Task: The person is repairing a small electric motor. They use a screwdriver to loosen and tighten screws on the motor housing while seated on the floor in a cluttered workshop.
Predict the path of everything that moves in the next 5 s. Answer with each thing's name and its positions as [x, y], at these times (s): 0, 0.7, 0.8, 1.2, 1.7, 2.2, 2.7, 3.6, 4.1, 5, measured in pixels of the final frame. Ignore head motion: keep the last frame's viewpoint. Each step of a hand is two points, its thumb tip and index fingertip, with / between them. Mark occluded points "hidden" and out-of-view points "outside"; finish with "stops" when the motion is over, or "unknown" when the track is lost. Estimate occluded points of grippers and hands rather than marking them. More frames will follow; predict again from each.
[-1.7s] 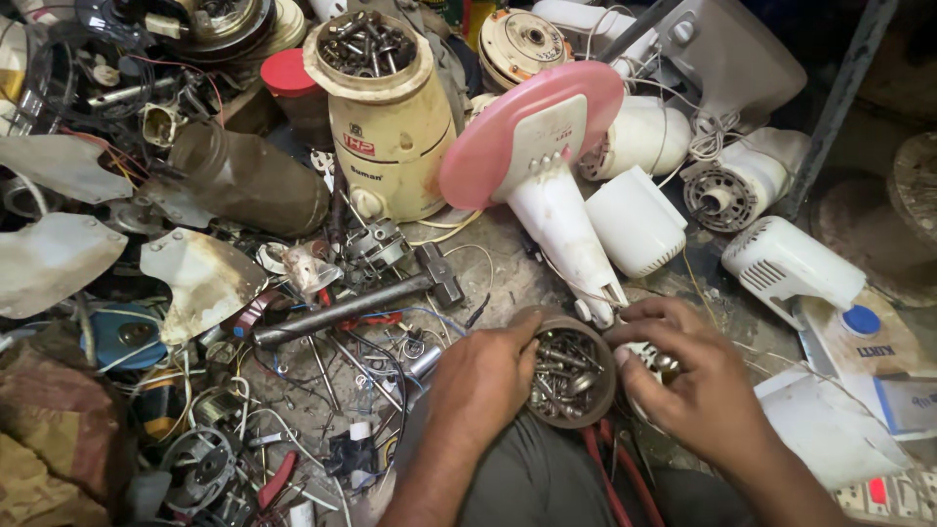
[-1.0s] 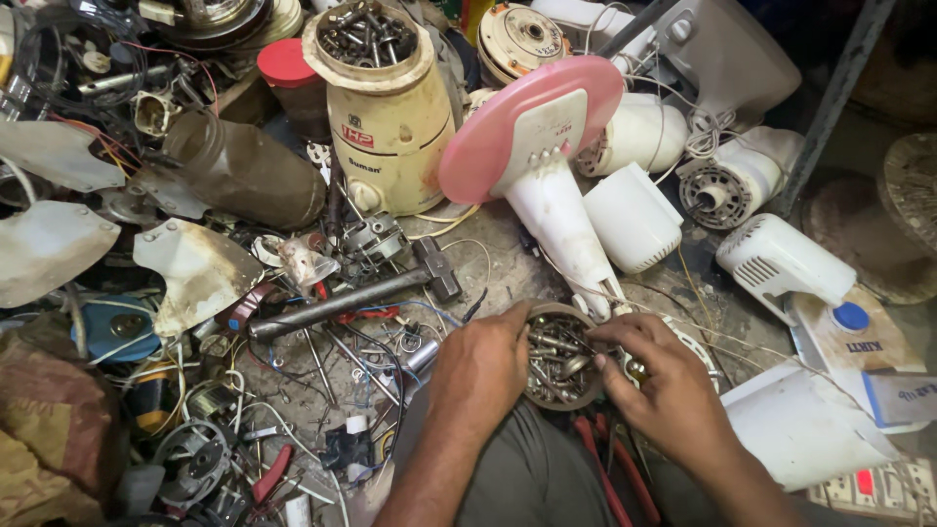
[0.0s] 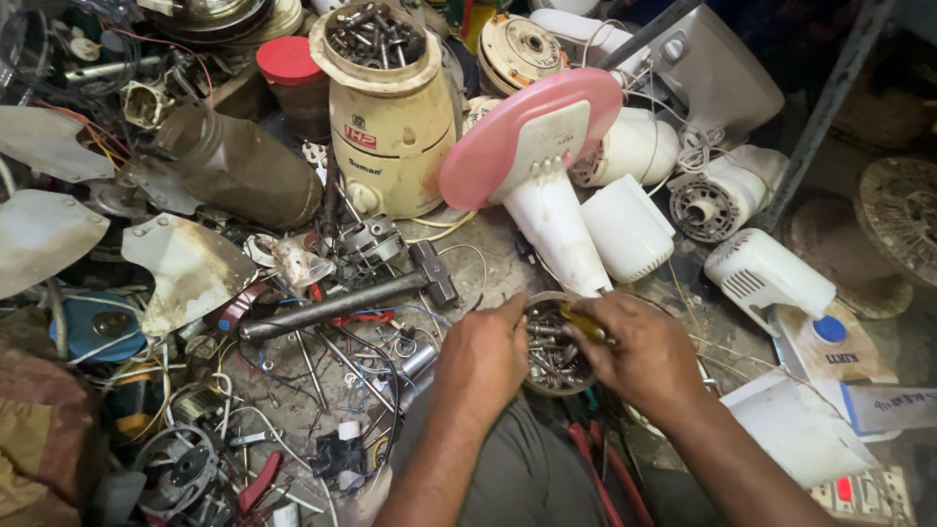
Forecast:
brown plastic jar of screws: [553, 347] [561, 343] [557, 344] [558, 341] [562, 344] [551, 337] [564, 345] [563, 335] [573, 331] [594, 322]
yellow-handled screwdriver: [581, 322] [606, 339] [579, 321] [604, 364] [683, 373] [617, 360] [602, 365] [602, 357] [598, 357] [651, 315]
left hand: [525, 321]/[527, 296] [524, 321]/[525, 294] [526, 320]/[527, 301] [521, 315]/[521, 286] [525, 320]/[524, 299] [521, 311]/[504, 302] [545, 329]/[547, 325] [543, 320]/[536, 324] [534, 325]/[528, 328] [556, 311]/[564, 312]
right hand: [574, 335]/[579, 310] [600, 355]/[605, 328] [584, 345]/[589, 317] [598, 384]/[602, 352] [654, 350]/[661, 354] [588, 346]/[595, 307] [580, 361]/[593, 317] [592, 354]/[598, 310] [592, 358]/[599, 312] [644, 321]/[640, 286]

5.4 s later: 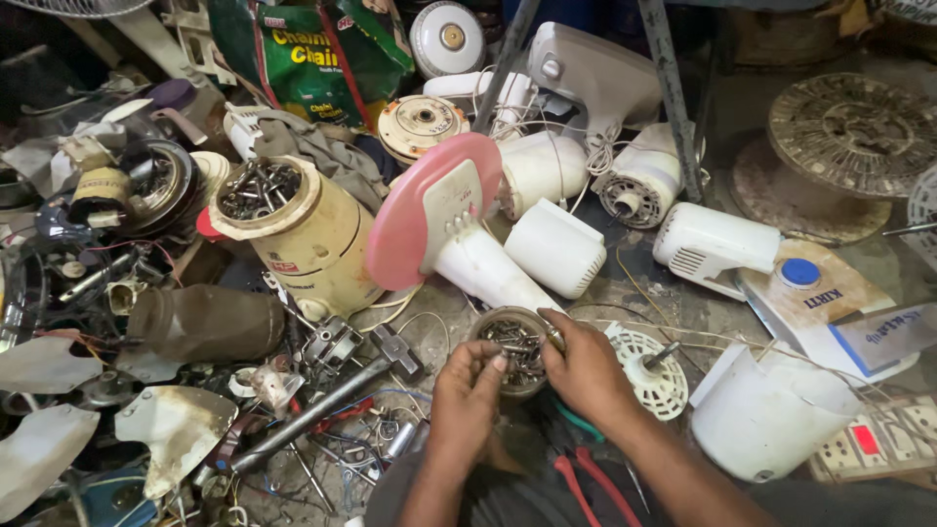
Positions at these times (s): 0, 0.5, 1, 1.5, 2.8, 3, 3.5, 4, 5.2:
yellow-handled screwdriver: [553, 338] [549, 374] [696, 405] [681, 389] [665, 418] [643, 425] [639, 419] [697, 429] [672, 395]
left hand: [500, 363]/[500, 354] [501, 368]/[509, 362] [526, 410]/[517, 367] [516, 398]/[513, 382] [518, 423]/[519, 403] [612, 423]/[598, 355] [613, 421]/[574, 340] [616, 423]/[571, 341] [625, 422]/[567, 347]
right hand: [543, 339]/[541, 308] [517, 369]/[516, 348] [655, 390]/[656, 377] [659, 395]/[661, 385] [640, 416]/[651, 418] [628, 421]/[635, 414] [626, 428]/[635, 404] [664, 430]/[661, 420] [641, 410]/[643, 407]

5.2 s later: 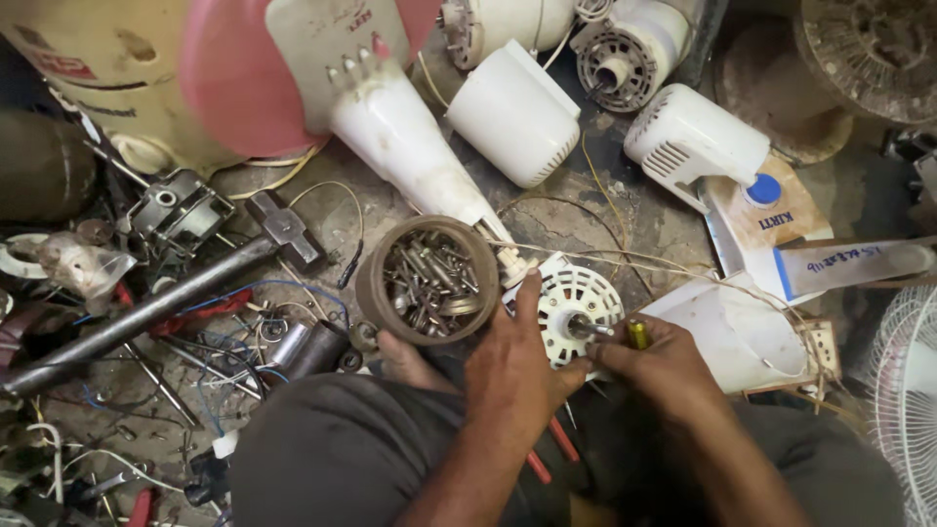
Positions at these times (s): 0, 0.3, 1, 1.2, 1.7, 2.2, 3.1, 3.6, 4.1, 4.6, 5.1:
yellow-handled screwdriver: [637, 335] [635, 334] [621, 353] [617, 360] [618, 354] [753, 362] [664, 397] [653, 375] [645, 383] [638, 385] [634, 359]
left hand: [585, 371]/[529, 273] [586, 379]/[527, 279] [582, 388]/[528, 288] [580, 390]/[531, 289] [583, 393]/[534, 284] [589, 381]/[535, 279] stops
right hand: [598, 349]/[600, 345] [604, 350]/[611, 357] [600, 366]/[622, 356] [592, 367]/[617, 351] [596, 363]/[625, 359] [721, 347]/[723, 341] [666, 419]/[667, 377] [651, 381]/[680, 362] [631, 393]/[650, 343] [631, 403]/[635, 361] [639, 357]/[668, 369]

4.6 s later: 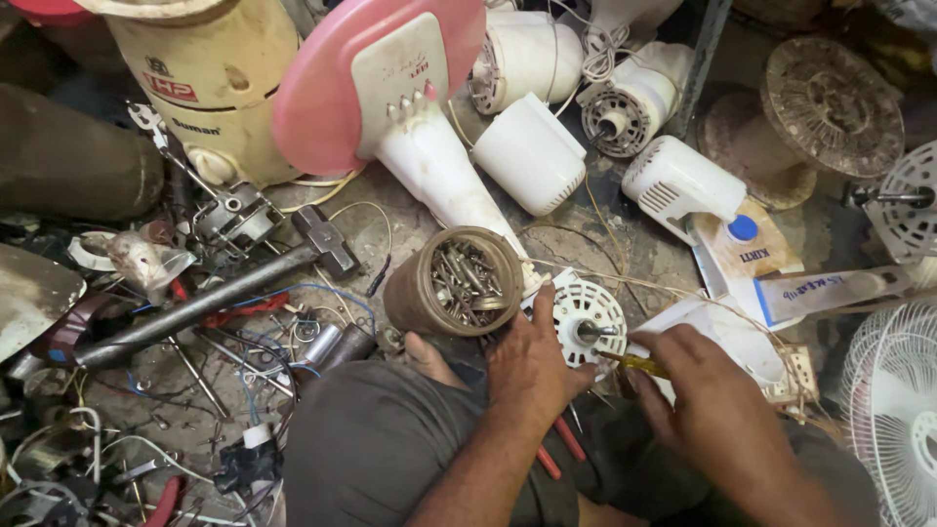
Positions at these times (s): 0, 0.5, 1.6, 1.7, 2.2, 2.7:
yellow-handled screwdriver: [637, 363] [624, 357] [615, 355] [618, 361] [601, 368] [616, 359]
right hand: [631, 378]/[634, 344] [629, 353]/[652, 365] [614, 358]/[629, 364] [615, 366]/[625, 368] [613, 392]/[618, 384] [620, 374]/[630, 368]

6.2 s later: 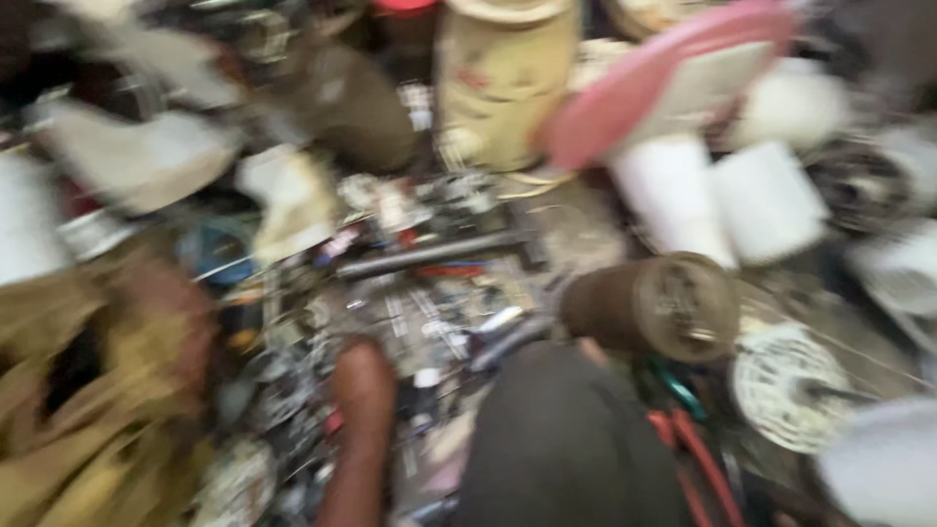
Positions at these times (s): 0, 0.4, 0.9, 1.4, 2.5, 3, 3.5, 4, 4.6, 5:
yellow-handled screwdriver: hidden outside [781, 520] [874, 492] [832, 438] [834, 443] [829, 431] [832, 433] [831, 442] [818, 438]
left hand: [375, 354]/[377, 352] [441, 337]/[420, 330] [701, 440]/[687, 434] [787, 469]/[759, 400] [753, 471]/[755, 384] [760, 454]/[760, 376] [760, 433]/[768, 380] [752, 431]/[761, 383] [764, 433]/[764, 394] [779, 432]/[775, 399]
right hand: [803, 503]/[803, 486] [758, 524]/[745, 502] outside/[714, 520] [810, 475]/[807, 464] [808, 427]/[817, 420] [813, 434]/[824, 417] [809, 430]/[828, 428] [811, 432]/[822, 422] [808, 444]/[829, 430] [800, 443]/[825, 433]

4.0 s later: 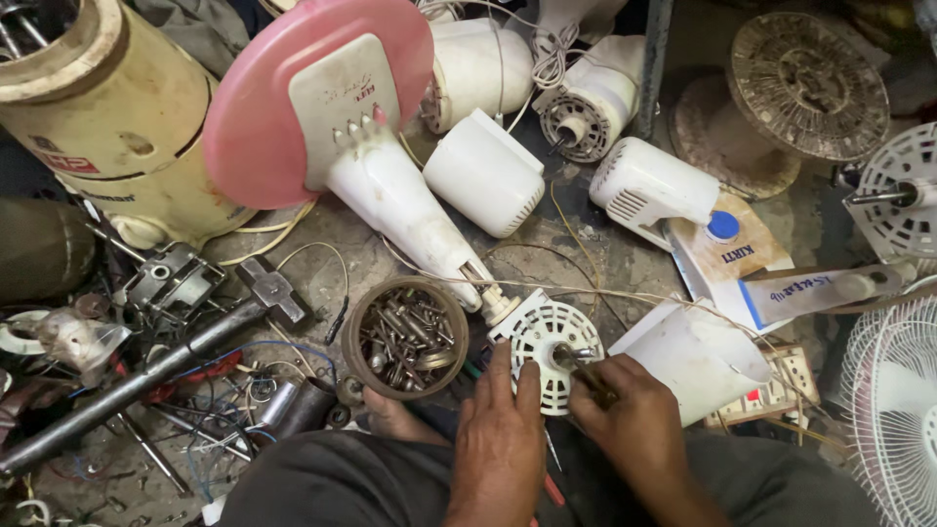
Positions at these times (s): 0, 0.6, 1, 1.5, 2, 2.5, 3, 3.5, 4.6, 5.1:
yellow-handled screwdriver: [591, 381] [604, 377] [601, 373] [596, 375] [629, 379] [603, 377] [597, 379] [598, 366] hidden hidden
left hand: [528, 415]/[523, 363] [542, 407]/[534, 368] [546, 407]/[536, 375] [542, 409]/[532, 382] [558, 445]/[568, 386] [555, 427]/[564, 380] [560, 423]/[565, 378] [561, 419]/[563, 378] unknown
right hand: [576, 387]/[583, 373] [589, 388]/[601, 367] [590, 384]/[605, 364] [581, 385]/[596, 366] [608, 389]/[619, 370] [614, 404]/[598, 372] [633, 414]/[595, 378] [596, 382]/[604, 364] unknown

